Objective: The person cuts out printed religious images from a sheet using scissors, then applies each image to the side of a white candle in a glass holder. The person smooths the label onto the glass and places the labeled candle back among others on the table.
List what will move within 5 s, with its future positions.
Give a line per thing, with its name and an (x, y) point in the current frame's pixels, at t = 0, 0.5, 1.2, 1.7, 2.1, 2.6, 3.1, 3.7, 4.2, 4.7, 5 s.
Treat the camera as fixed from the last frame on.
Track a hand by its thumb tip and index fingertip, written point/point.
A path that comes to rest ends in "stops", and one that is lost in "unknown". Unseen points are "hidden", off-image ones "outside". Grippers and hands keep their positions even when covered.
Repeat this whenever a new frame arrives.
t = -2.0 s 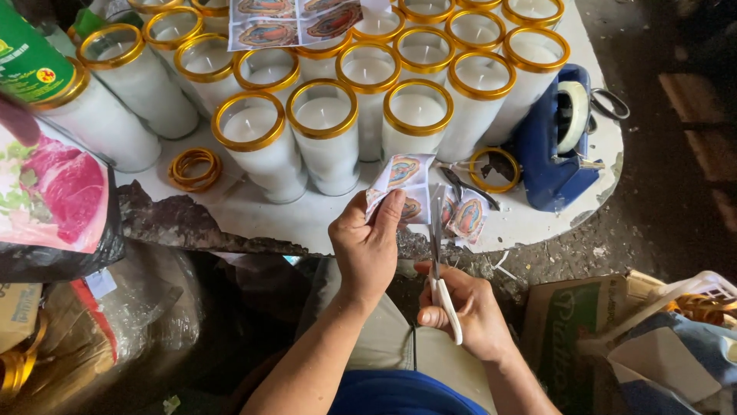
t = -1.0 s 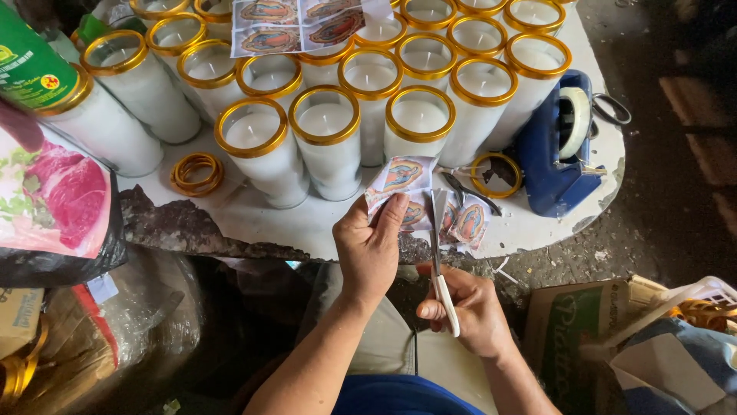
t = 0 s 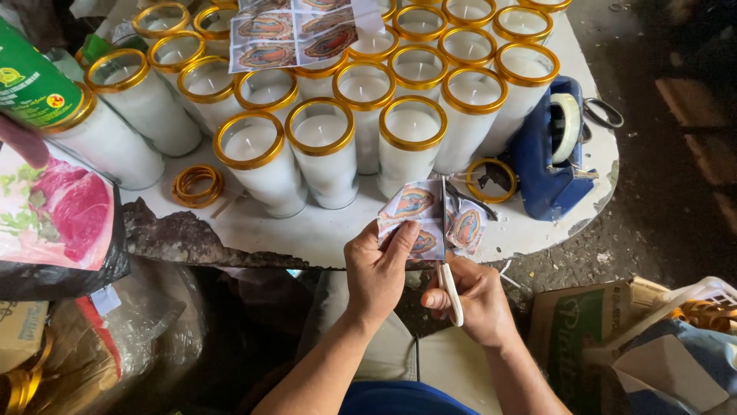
white-handled scissors: (446, 259) (485, 245) (444, 291) (428, 289) (434, 280) (444, 258) (446, 244) (439, 276) (441, 272) (444, 261) (481, 278)
cut-out religious picture label: (411, 203) (414, 267) (357, 202) (394, 210) (399, 206) (412, 211) (411, 206) (399, 198) (405, 202) (415, 216) (414, 218)
cut-out religious picture label: (423, 241) (417, 297) (401, 197) (439, 207) (444, 206) (458, 218) (450, 221) stops
left hand: (413, 224)/(421, 218) (425, 275)/(420, 284) (370, 205)/(372, 219) (407, 211)/(405, 233) (415, 211)/(415, 233) (428, 217)/(419, 240) (429, 206)/(422, 225) (415, 203)/(414, 219) (422, 208)/(426, 206) (432, 221)/(437, 222) (430, 223)/(435, 209)
right hand: (423, 298)/(435, 298) (444, 269)/(469, 212) (435, 334)/(431, 286) (420, 329)/(423, 318) (421, 322)/(416, 283) (429, 302)/(422, 269) (430, 278)/(429, 274) (430, 321)/(420, 282) (430, 318)/(423, 279) (432, 306)/(424, 273) (455, 302)/(460, 260)

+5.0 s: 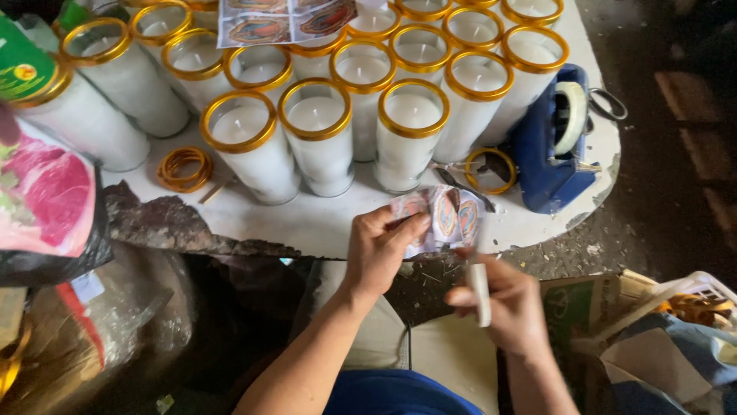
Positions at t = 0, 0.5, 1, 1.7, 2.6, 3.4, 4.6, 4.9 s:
white-handled scissors: (479, 277) (614, 182) (622, 172) (609, 172) stops
cut-out religious picture label: (411, 212) (371, 213) (336, 210) (380, 229) (480, 250) (430, 213) (361, 228) (369, 229)
white glass candle with gold rim: (320, 136) (320, 136) (320, 136) (320, 136) (331, 196) (340, 218) (356, 218) (363, 220)
left hand: (428, 218)/(432, 204) (383, 212)/(387, 217) (340, 205)/(348, 207) (383, 233)/(391, 230) (362, 218)/(320, 180) (396, 257)/(393, 203) (359, 248)/(358, 211) (360, 247)/(363, 217)
right hand: (450, 299)/(456, 255) (607, 213)/(636, 186) (616, 179)/(631, 172) (396, 248)/(401, 233) (500, 260)/(508, 252) (454, 223)/(466, 207) (382, 228)/(380, 209) (395, 233)/(396, 209)

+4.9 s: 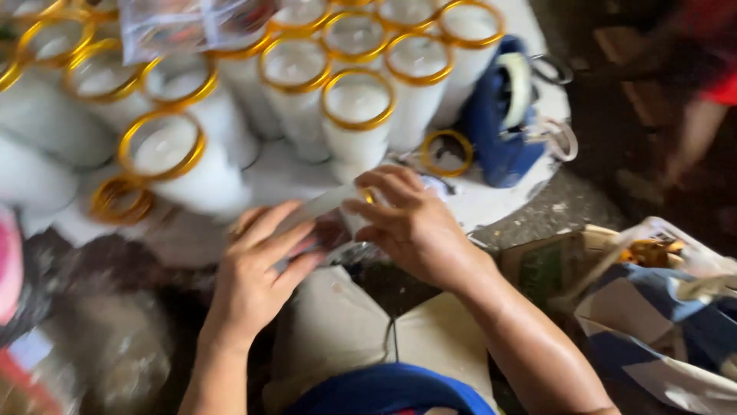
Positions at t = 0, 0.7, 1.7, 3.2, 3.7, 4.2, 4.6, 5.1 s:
cut-out religious picture label: (322, 235) (320, 234) (322, 235) (305, 218) (307, 221) (311, 224) (312, 224) (318, 222)
white glass candle with gold rim: (317, 225) (318, 228) (317, 226) (318, 213) (302, 219) (312, 217) (315, 217) (320, 217)
left hand: (318, 253)/(314, 223) (319, 249)/(315, 220) (326, 249)/(314, 225) (311, 232)/(301, 201) (308, 236)/(297, 207) (315, 237)/(306, 211) (316, 239)/(305, 213) (320, 240)/(309, 210)
right hand: (349, 235)/(347, 210) (580, 135)/(600, 118) (431, 196)/(443, 155) (351, 234)/(380, 199) (363, 236)/(324, 178) (526, 123)/(539, 99) (551, 209)/(572, 174) (549, 163)/(541, 139)

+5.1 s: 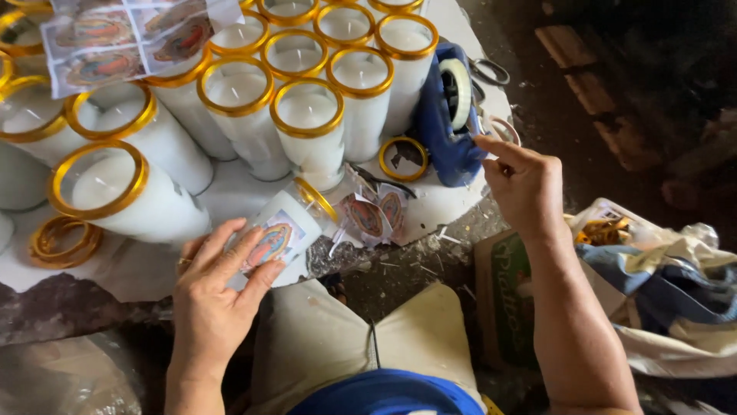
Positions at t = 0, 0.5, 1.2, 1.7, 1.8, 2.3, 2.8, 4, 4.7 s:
cut-out religious picture label: (271, 242) (253, 255) (271, 248) (270, 239) (273, 246) (208, 308) hidden (123, 286) (123, 286)
cut-out religious picture label: (364, 217) (364, 217) (364, 217) (364, 217) (364, 217) (364, 217) (364, 217) (365, 212) (280, 231)
white glass candle with gold rim: (274, 236) (239, 250) (264, 246) (269, 237) (269, 243) (185, 278) (69, 260) (61, 267) (61, 267)
white glass candle with gold rim: (129, 196) (129, 196) (129, 196) (129, 196) (129, 196) (129, 196) (127, 195) (263, 224) (234, 224)
left hand: (275, 260)/(259, 232) (272, 269)/(257, 237) (231, 228)/(237, 225) (227, 226)/(234, 229) (226, 234)/(234, 235) (176, 316)/(113, 275) (157, 258)/(48, 248) (274, 262)/(242, 203) (269, 221)/(243, 184)
right hand: (490, 161)/(480, 139) (299, 226)/(299, 171) (283, 280)/(297, 268) (281, 268)/(305, 261) (290, 280)/(306, 256) (219, 321)/(206, 247) (143, 227)/(122, 184) (365, 205)/(363, 183) (278, 231)/(271, 216)

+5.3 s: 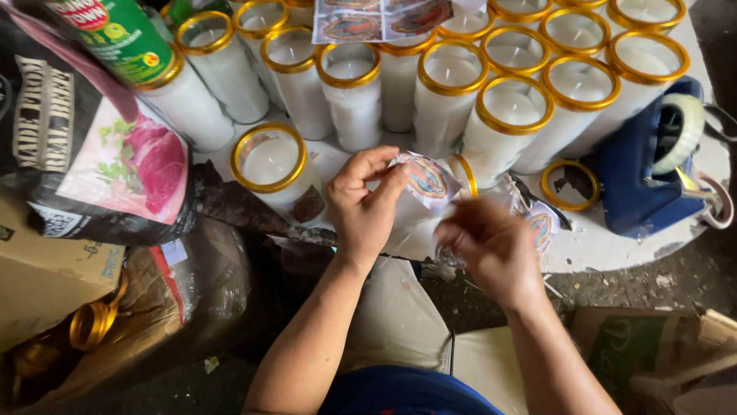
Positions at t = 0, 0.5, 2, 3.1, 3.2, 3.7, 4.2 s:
cut-out religious picture label: (425, 180) (419, 195) (420, 203) (423, 205) (423, 202) (417, 203) (413, 207)
white glass candle with gold rim: (438, 190) (407, 194) (422, 197) (428, 202) (426, 197) (411, 195) (401, 192)
left hand: (406, 167)/(396, 150) (397, 210)/(409, 208) (416, 218)/(410, 194) stops
right hand: (434, 229)/(444, 214) (439, 190)/(444, 180) outside (687, 232)/(689, 197) (695, 246)/(690, 198) (475, 187)/(503, 159) (442, 191)/(426, 181)

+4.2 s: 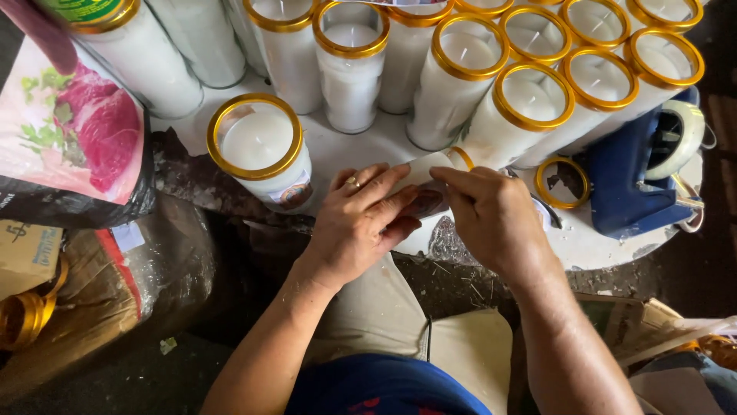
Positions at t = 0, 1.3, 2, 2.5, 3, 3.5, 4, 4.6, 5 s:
cut-out religious picture label: (424, 202) (416, 185) (425, 197) (429, 194) (432, 196) (418, 210) (417, 191) (418, 211) (358, 203)
white glass candle with gold rim: (412, 184) (411, 178) (432, 192) (433, 190) (428, 191) (426, 193) (423, 189) (421, 201) (401, 181)
left hand: (419, 212)/(421, 191) (408, 203)/(414, 174) (420, 210)/(422, 183) (430, 207)/(426, 182) (422, 200)/(429, 179) (430, 185)/(431, 188) (398, 165)/(406, 168) (382, 203)/(388, 199) (339, 227)/(338, 210)
right hand: (451, 184)/(433, 171) (442, 209)/(428, 153) outside (682, 227)/(682, 205) (583, 232)/(616, 197) (422, 212)/(435, 174) (410, 226)/(427, 229) (431, 239)/(447, 211) (375, 224)/(418, 144)

